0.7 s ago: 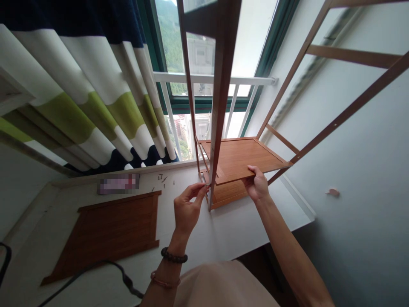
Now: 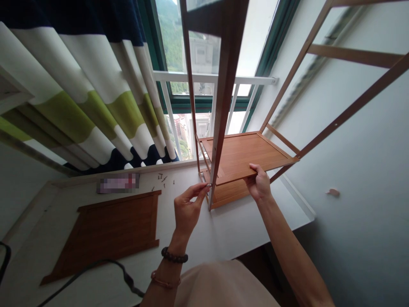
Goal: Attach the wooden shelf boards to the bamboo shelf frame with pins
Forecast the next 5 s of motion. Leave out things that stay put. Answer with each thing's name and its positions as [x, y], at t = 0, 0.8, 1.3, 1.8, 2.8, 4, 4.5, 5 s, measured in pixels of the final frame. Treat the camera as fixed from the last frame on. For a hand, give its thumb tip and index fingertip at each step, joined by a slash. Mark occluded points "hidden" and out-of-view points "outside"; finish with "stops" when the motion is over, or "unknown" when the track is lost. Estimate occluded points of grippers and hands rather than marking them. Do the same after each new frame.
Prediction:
bamboo shelf board: [246, 156] [249, 148] [246, 153] [238, 159] [242, 158] [242, 152] [241, 144] [241, 149]
bamboo ladder-shaped side frame: [222, 98] [219, 94] [237, 96] [223, 97] [240, 99] [238, 92] [265, 109] [265, 109]
small metal screw: [208, 184] [209, 186] [211, 186] [209, 183] [213, 185] [209, 180] [202, 164] [186, 194]
left hand: [208, 191]/[206, 185] [208, 191]/[206, 185] [211, 192]/[210, 186] [209, 189]/[209, 186] [213, 190]/[211, 186] [208, 182]/[206, 181] [200, 167]/[200, 162] [186, 194]/[188, 194]
right hand: [250, 165]/[253, 164] [252, 161]/[254, 162] [252, 164]/[252, 163] [249, 167]/[250, 166] [250, 167]/[252, 166] [251, 160]/[253, 159] [256, 157]/[257, 155] [254, 159]/[258, 159]

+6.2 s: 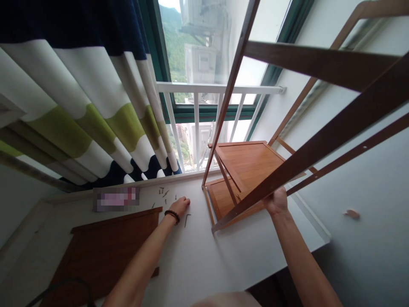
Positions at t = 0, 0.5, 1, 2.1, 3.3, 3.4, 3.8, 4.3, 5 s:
bamboo ladder-shaped side frame: [305, 153] [305, 153] hidden [307, 161] [298, 164] [298, 163] [295, 163] [289, 150] [287, 144]
left hand: [187, 205]/[190, 208] [196, 156]/[199, 160] unknown

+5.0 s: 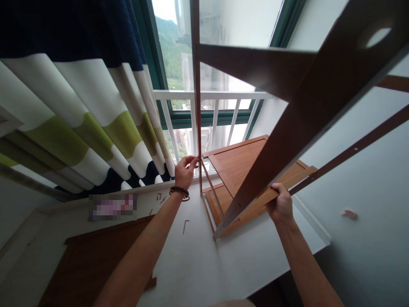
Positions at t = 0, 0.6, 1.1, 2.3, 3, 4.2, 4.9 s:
bamboo shelf board: [246, 170] [246, 170] [264, 174] [263, 175] [257, 177] [256, 173] [250, 177]
bamboo ladder-shaped side frame: [281, 147] [283, 147] [266, 137] [271, 138] [257, 140] stops
L-shaped hex key: [185, 226] [185, 226] [185, 226] [185, 226] [185, 226] [184, 212] [172, 171]
left hand: [198, 159]/[197, 158] [198, 159]/[198, 159] [197, 160]/[196, 157] [202, 161]/[200, 156] [189, 218]/[189, 212] [184, 207]/[183, 205] [174, 168]/[174, 167]
right hand: [271, 183]/[273, 184] [269, 185]/[273, 186] [268, 183]/[271, 182] [265, 190]/[267, 190] [266, 190]/[268, 189] [265, 187]/[268, 186] [263, 190]/[264, 187]

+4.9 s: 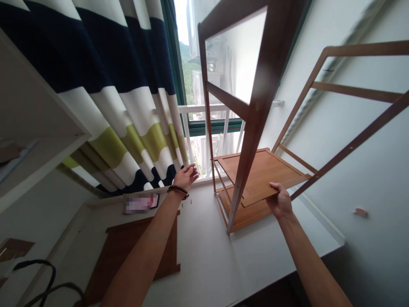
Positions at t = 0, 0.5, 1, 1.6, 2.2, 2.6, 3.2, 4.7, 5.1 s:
L-shaped hex key: [194, 169] [204, 162] [207, 160] [208, 159] stops
left hand: [196, 167]/[196, 166] [201, 163]/[198, 162] [205, 161]/[201, 160] [205, 160]/[202, 159] [208, 160]/[207, 158] [208, 159]/[207, 155] [207, 160]/[207, 158] [207, 156]/[206, 156] [204, 156]/[205, 157]

